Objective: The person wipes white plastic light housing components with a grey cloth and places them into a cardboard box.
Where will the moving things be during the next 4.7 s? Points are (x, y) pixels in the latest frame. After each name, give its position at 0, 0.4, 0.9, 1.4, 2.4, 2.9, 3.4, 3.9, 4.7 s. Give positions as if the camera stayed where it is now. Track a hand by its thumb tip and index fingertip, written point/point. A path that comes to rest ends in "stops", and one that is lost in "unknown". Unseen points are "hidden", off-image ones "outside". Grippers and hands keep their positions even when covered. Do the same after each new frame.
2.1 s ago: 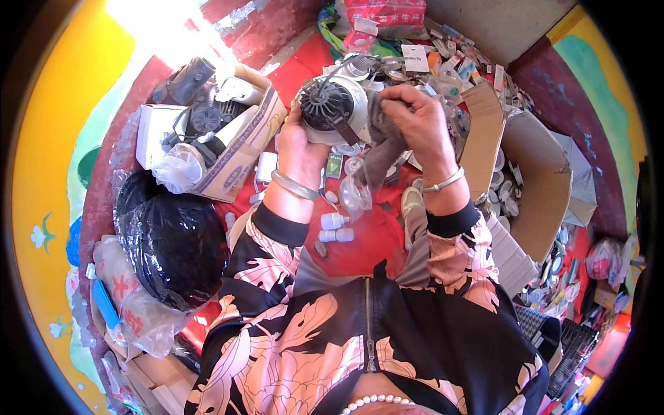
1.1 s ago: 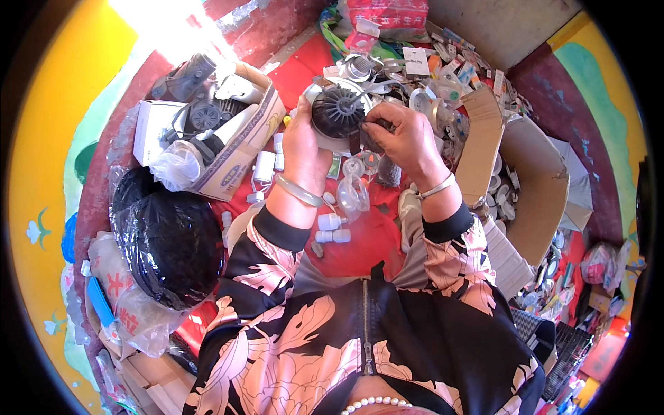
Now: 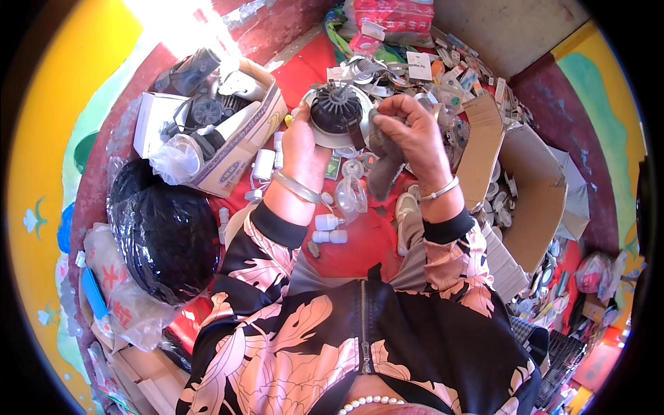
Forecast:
round downlight with black finned heat sink and white rim: (337, 112) (342, 108) (345, 103) (323, 100) (341, 108) (347, 112) (336, 107) (348, 105) (341, 107)
grey cloth: (385, 154) (375, 165) (360, 151) (392, 131) (355, 124) (375, 97) (414, 116) (358, 96) (357, 102)
left hand: (304, 102)/(322, 91) (310, 98)/(331, 92) (311, 96)/(331, 92) (290, 96)/(307, 84) (324, 98)/(345, 97) (333, 106)/(356, 111) (313, 98)/(330, 90) (345, 108)/(358, 101) (332, 100)/(349, 99)
right hand: (378, 118)/(382, 111) (370, 125)/(373, 120) (374, 113)/(376, 116) (421, 103)/(416, 97) (348, 132)/(350, 94) (365, 100)/(371, 90) (464, 93)/(442, 81) (365, 108)/(370, 90) (367, 122)/(361, 108)

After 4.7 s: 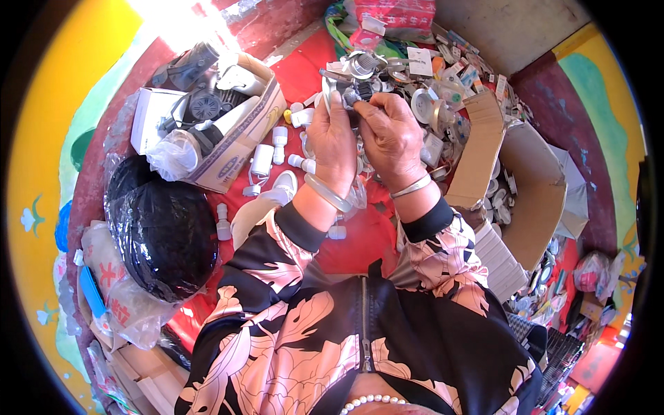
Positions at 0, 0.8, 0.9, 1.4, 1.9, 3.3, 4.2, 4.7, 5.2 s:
round downlight with black finned heat sink and white rim: (342, 102) (337, 94) (343, 95) (355, 104) (355, 106) (359, 113) (361, 118) (342, 101) (349, 117)
grey cloth: (359, 96) (391, 148) (386, 148) (377, 112) (376, 112) (396, 157) (394, 129) (420, 155) (425, 149)
left hand: (334, 94)/(351, 94) (314, 83)/(331, 78) (322, 85)/(335, 79) (345, 94)/(347, 83) (346, 97)/(344, 83) (351, 106)/(348, 91) (351, 109)/(353, 95) (304, 91)/(322, 80) (316, 96)/(336, 92)
right hand: (369, 117)/(363, 103) (395, 108)/(391, 96) (383, 112)/(384, 99) (387, 118)/(382, 105) (375, 115)/(373, 105) (387, 123)/(384, 115) (385, 123)/(385, 116) (456, 130)/(453, 122) (427, 127)/(424, 120)

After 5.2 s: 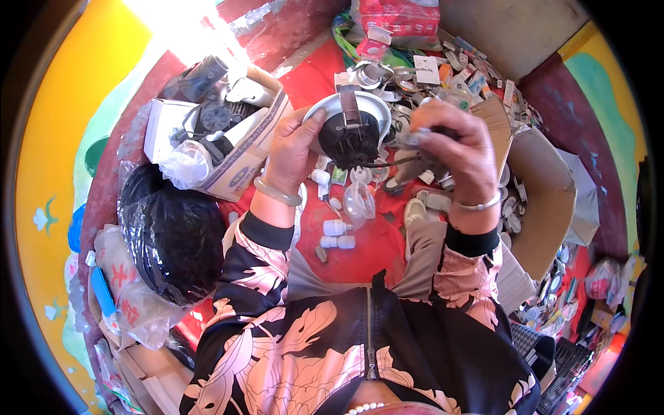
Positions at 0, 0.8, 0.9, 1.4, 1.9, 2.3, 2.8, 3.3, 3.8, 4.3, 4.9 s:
round downlight with black finned heat sink and white rim: (348, 130) (351, 140) (347, 137) (354, 143) (351, 147) (336, 119) (343, 123) (349, 128) (346, 123) (347, 122) (351, 131)
grey cloth: (420, 161) (407, 169) (415, 157) (384, 145) (385, 166) (434, 149) (404, 167) (397, 146) (389, 132) (396, 174) (411, 171)
left hand: (314, 111)/(334, 106) (331, 118)/(346, 114) (326, 115)/(341, 111) (346, 125)/(351, 121) (342, 123)/(351, 124) (310, 103)/(324, 95) (317, 113)/(327, 101) (331, 115)/(336, 105) (325, 108)/(334, 101) (325, 117)/(328, 104) (315, 113)/(334, 100)
right hand: (421, 139)/(418, 131) (391, 131)/(393, 125) (402, 123)/(405, 119) (380, 144)/(382, 136) (385, 144)/(386, 136) (443, 105)/(442, 97) (384, 134)/(387, 131) (386, 143)/(381, 130) (384, 130)/(379, 118) (384, 135)/(380, 132) (397, 141)/(392, 133)

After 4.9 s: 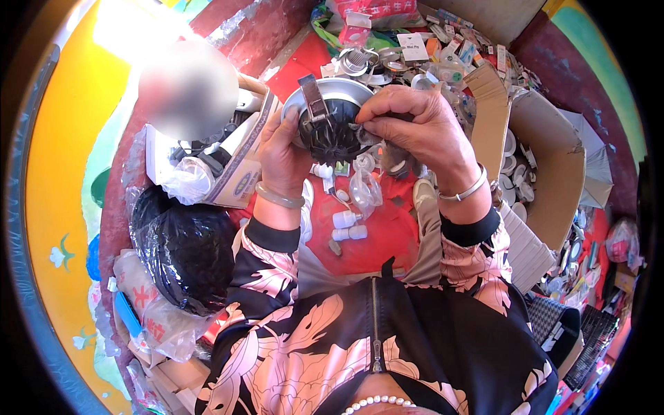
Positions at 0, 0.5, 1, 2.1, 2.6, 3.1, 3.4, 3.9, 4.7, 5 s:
grey cloth: (393, 154) (377, 135) (396, 144) (413, 119) (383, 158) (385, 142) (379, 121) (374, 124) (386, 142) (379, 138)
left hand: (289, 112)/(307, 95) (314, 110)/(329, 106) (302, 107)/(325, 100) (302, 108)/(325, 99) (300, 109)/(319, 99) (304, 109)/(322, 103) (306, 110)/(322, 103) (299, 107)/(313, 100) (289, 109)/(311, 92) (294, 108)/(316, 95)
right hand: (373, 125)/(366, 118) (374, 128)/(368, 122) (389, 111)/(383, 105) (445, 92)/(457, 75) (377, 126)/(375, 109) (371, 117)/(368, 96) (367, 120)/(363, 104) (371, 121)/(368, 111) (370, 118)/(368, 107) (364, 117)/(362, 108)

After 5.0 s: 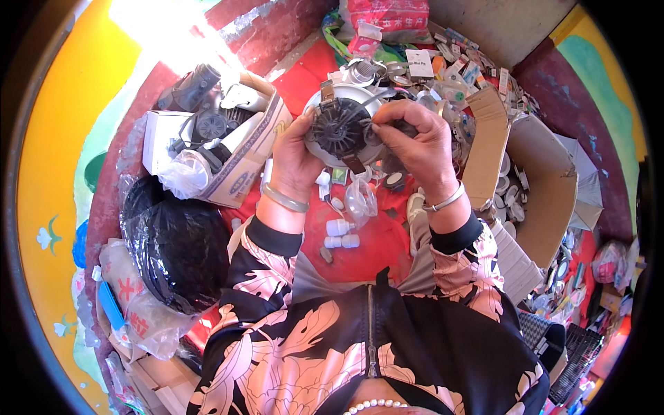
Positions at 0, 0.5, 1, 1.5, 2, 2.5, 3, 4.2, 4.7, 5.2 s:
grey cloth: (392, 150) (396, 156) (382, 148) (383, 154) (394, 154) (380, 155) (382, 167) (379, 160) (383, 156) (380, 152)
right hand: (380, 128)/(379, 119) (386, 131)/(387, 124) (373, 131)/(380, 114) (372, 132)/(379, 121) (391, 119)/(387, 106) (368, 129)/(370, 119) (398, 111)/(393, 98) (375, 121)/(375, 119) (382, 115)/(375, 105) (366, 128)/(370, 125)

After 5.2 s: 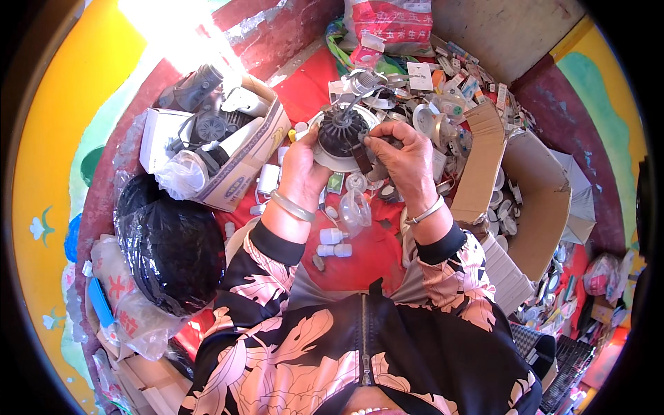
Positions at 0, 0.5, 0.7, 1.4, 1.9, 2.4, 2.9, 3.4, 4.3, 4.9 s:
round downlight with black finned heat sink and white rim: (343, 135) (341, 124) (340, 122) (344, 125) (349, 125) (340, 125) (354, 135) (355, 139) (341, 132) (329, 125)
grey cloth: (380, 164) (380, 188) (380, 185) (394, 171) (392, 179) (397, 164) (394, 168) (393, 171) (390, 137) (363, 153)
left hand: (314, 125)/(332, 117) (311, 117)/(327, 111) (311, 116)/(329, 111) (312, 119)/(328, 107) (317, 117)/(331, 113) (310, 117)/(327, 104) (303, 111)/(349, 105) (306, 112)/(352, 108) (296, 112)/(337, 99) (288, 111)/(321, 95)
right hand: (367, 139)/(371, 136) (382, 135)/(379, 138) (383, 135)/(379, 135) (392, 127)/(389, 125) (389, 131)/(386, 133) (400, 121)/(398, 117) (394, 120)/(389, 118) (393, 121)/(386, 118) (380, 130)/(381, 124) (361, 128)/(361, 124)

